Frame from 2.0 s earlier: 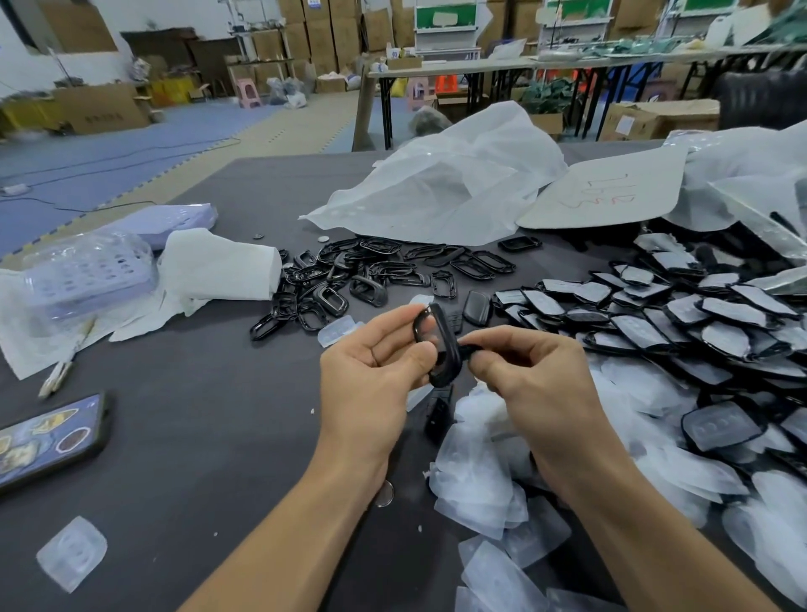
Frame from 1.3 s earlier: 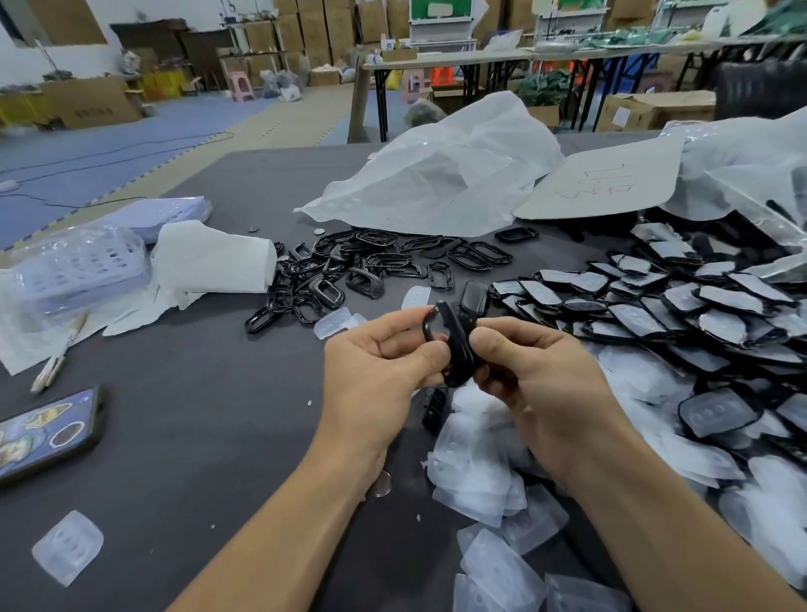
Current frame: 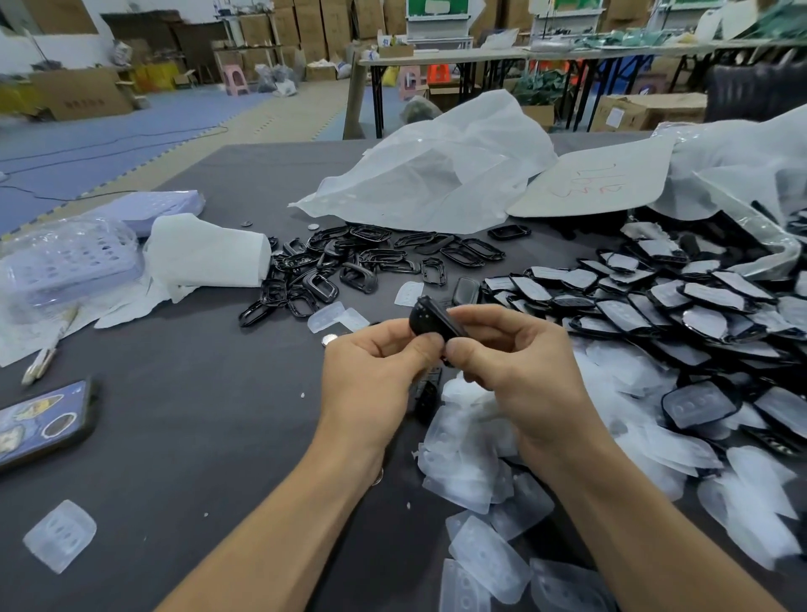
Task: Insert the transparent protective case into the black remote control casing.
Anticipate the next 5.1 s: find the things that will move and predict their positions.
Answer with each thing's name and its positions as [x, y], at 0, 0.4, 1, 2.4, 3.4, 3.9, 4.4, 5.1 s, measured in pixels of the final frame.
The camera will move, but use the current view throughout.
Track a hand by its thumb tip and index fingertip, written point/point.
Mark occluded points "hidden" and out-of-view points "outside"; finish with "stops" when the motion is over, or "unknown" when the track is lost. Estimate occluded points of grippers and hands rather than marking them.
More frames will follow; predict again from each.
black remote casing frame: [438, 324] [429, 324] [390, 346] [406, 363] [435, 370] [432, 376] [459, 382] [461, 380]
black button insert: [440, 327] [432, 328] [392, 348] [409, 364] [438, 369] hidden hidden hidden
transparent protective cover: hidden hidden [488, 360] [469, 351] [467, 349] [459, 387] [460, 381] [459, 379]
left hand: [439, 337]/[447, 322] [427, 338]/[437, 334] [390, 354]/[405, 329] [403, 369]/[427, 337] [424, 360]/[449, 326] [447, 373]/[421, 350] [434, 361]/[450, 348] [435, 354]/[459, 343]
right hand: [446, 349]/[444, 321] [435, 348]/[428, 337] [462, 356]/[462, 336] [462, 347]/[475, 340] [479, 334]/[480, 328] [454, 365]/[443, 360] [450, 356]/[463, 360] [442, 351]/[466, 363]

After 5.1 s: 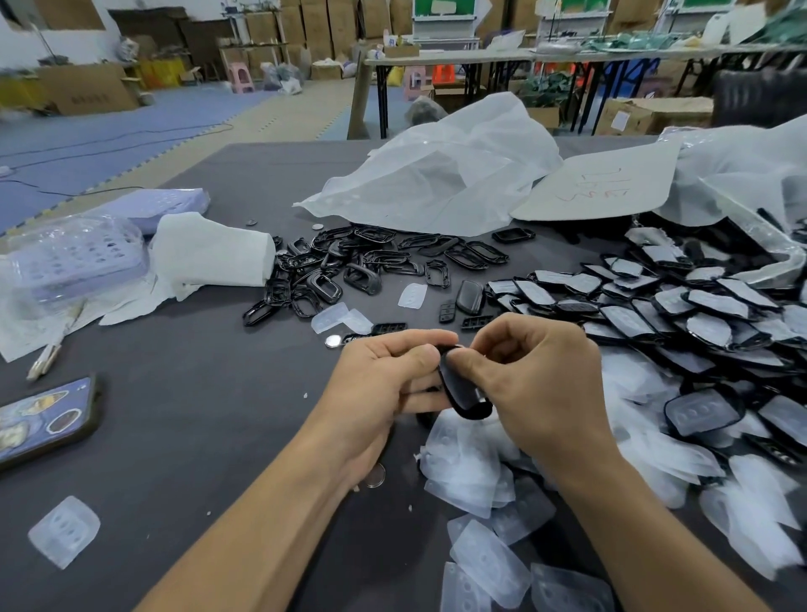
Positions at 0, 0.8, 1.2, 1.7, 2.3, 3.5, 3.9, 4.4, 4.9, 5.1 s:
black remote casing frame: [464, 382] [452, 339] [450, 344] [457, 344] [462, 341] [458, 345] [460, 344] [459, 351] [466, 341] [461, 343]
transparent protective cover: [463, 381] [451, 338] [448, 343] [453, 345] [458, 342] [455, 345] [455, 344] [454, 352] [461, 341] [457, 343]
left hand: [439, 356]/[462, 346] [430, 339]/[433, 312] [421, 332]/[431, 326] [432, 360]/[440, 343] [432, 373]/[452, 342] [435, 364]/[446, 344] [436, 361]/[452, 338] [433, 351]/[450, 343] [432, 377]/[457, 333] [441, 351]/[454, 341]
right hand: [445, 354]/[470, 366] [462, 335]/[468, 343] [457, 337]/[461, 339] [469, 336]/[468, 327] [473, 332]/[464, 329] [475, 338]/[459, 331] [467, 333]/[465, 343] [467, 338]/[462, 350] [471, 331]/[472, 342] [463, 336]/[466, 346]

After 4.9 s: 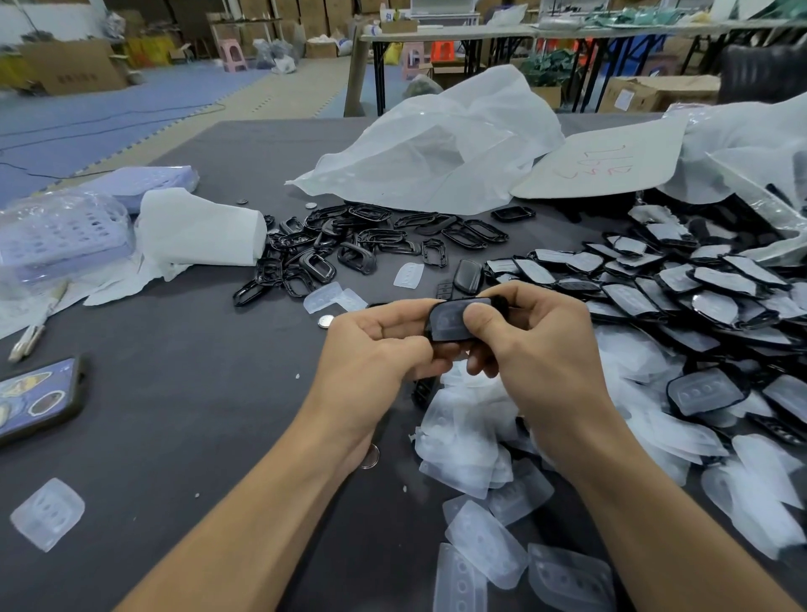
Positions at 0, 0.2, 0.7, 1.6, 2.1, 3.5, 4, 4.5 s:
black remote casing frame: [464, 319] [459, 322] [458, 335] [454, 320] [450, 322] hidden hidden hidden
black remote casing frame: [434, 252] [434, 252] [434, 252] [434, 252] [434, 252] [434, 252] [413, 274] [388, 299]
left hand: [428, 357]/[455, 311] [437, 330]/[451, 319] [436, 341]/[451, 326] [420, 345]/[449, 321] [423, 340]/[436, 343] [399, 267]/[403, 240] [418, 252]/[433, 230] [349, 299]/[319, 245]
right hand: [469, 309]/[469, 321] [461, 314]/[464, 325] [441, 320]/[449, 342] [468, 338]/[458, 331] [464, 340]/[455, 339] [458, 326]/[470, 281] [483, 318]/[470, 312] [470, 319]/[481, 292]

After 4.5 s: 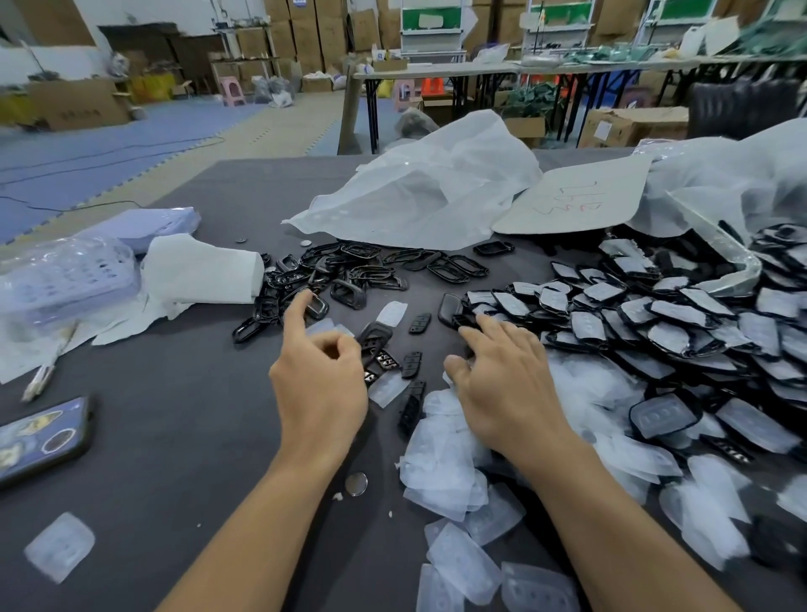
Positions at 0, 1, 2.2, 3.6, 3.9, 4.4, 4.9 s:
black remote casing frame: [373, 338] [384, 327] [409, 336] [414, 340] [407, 338] [389, 354] [379, 360]
black button insert: hidden [415, 332] [418, 340] [417, 344] [409, 343] [390, 356] [382, 362]
left hand: [339, 338]/[311, 289] [385, 337]/[377, 339] [405, 352]/[407, 341] [405, 347]/[410, 344] [400, 335]/[413, 338] [383, 354]/[388, 331] [373, 355]/[378, 330]
right hand: [451, 352]/[461, 326] [422, 339]/[415, 343] [422, 347]/[408, 342] [415, 355]/[418, 354] [402, 360]/[424, 355] [401, 376]/[388, 353] [417, 390]/[417, 392]

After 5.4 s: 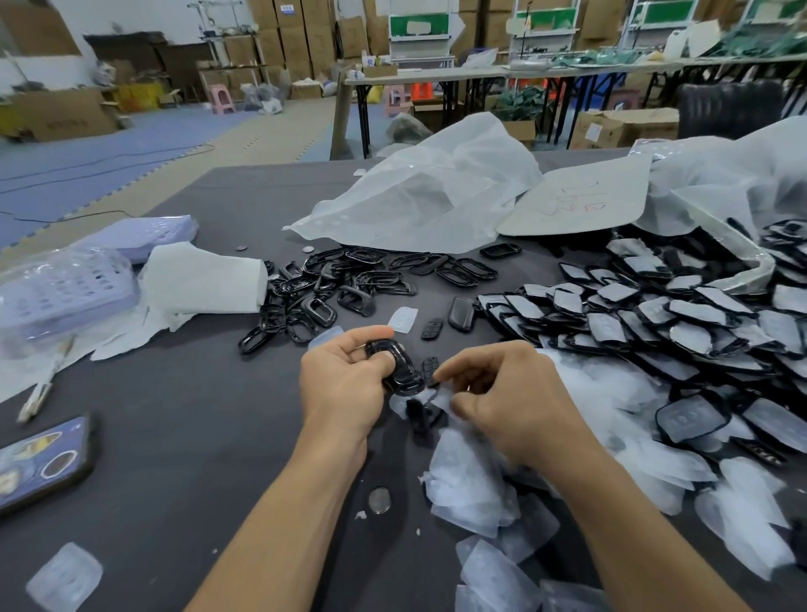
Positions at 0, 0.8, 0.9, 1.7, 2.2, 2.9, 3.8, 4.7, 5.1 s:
black remote casing frame: [395, 366] [420, 374] [419, 375] [448, 382] [450, 378] [449, 371] [443, 362] [442, 368] [450, 348]
black button insert: [397, 367] [423, 376] [422, 377] hidden hidden hidden hidden hidden hidden
transparent protective cover: [446, 399] [460, 348] [459, 351] [439, 377] [448, 376] [448, 369] [443, 362] [441, 368] [447, 349]
left hand: [389, 362]/[397, 335] [415, 371]/[432, 334] [415, 373]/[433, 334] [441, 363]/[456, 343] [437, 390]/[459, 343] [427, 360]/[445, 343] [423, 352]/[437, 338] [427, 353]/[438, 346] [426, 368]/[447, 367]
right hand: [459, 402]/[434, 389] [461, 348]/[457, 342] [457, 347]/[453, 344] [429, 359]/[435, 354] [433, 361]/[454, 356] [439, 362]/[459, 365] [460, 346]/[441, 347] [453, 350]/[434, 350] [465, 357]/[453, 328]

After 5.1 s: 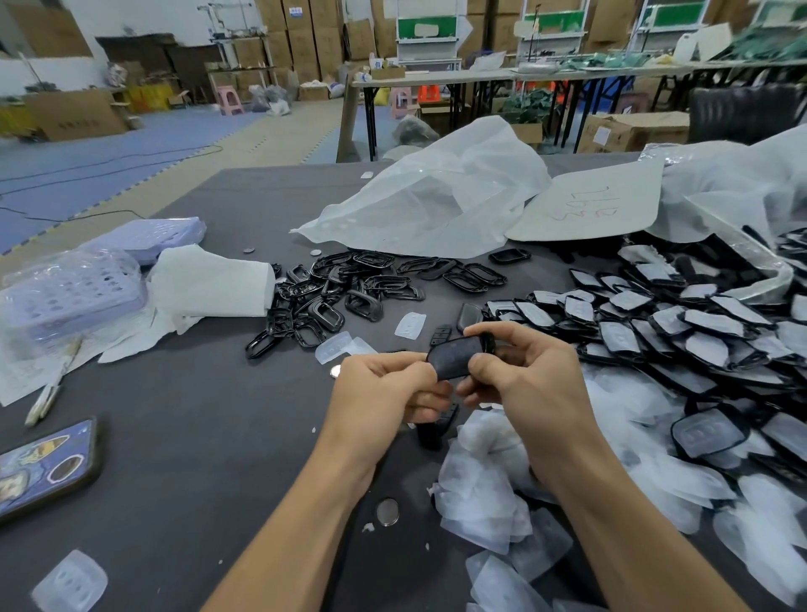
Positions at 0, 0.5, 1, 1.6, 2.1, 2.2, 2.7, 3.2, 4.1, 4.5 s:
black remote casing frame: hidden hidden hidden [336, 321] [328, 313] [334, 339] [362, 353] [356, 351] [416, 344] [415, 346]
black button insert: hidden hidden hidden hidden hidden hidden hidden [438, 396] [441, 351] [440, 353]
small transparent cover: [410, 326] [410, 326] [410, 326] [410, 326] [404, 330] [402, 331] [440, 352] [431, 319] stops
left hand: [435, 375]/[457, 375] [427, 376]/[442, 359] [427, 355]/[439, 344] [342, 328]/[350, 308] [314, 308]/[315, 301] [339, 337]/[346, 328] [357, 341]/[365, 343] [359, 341]/[375, 337] [402, 383]/[424, 331] [403, 379]/[415, 330]
right hand: [475, 365]/[463, 336] [469, 364]/[461, 355] [468, 387]/[467, 343] [437, 341]/[416, 315] [428, 342]/[411, 342] [431, 335]/[411, 340] [460, 346]/[450, 338] [454, 378]/[439, 371] [460, 355]/[453, 356] [452, 357]/[447, 349]

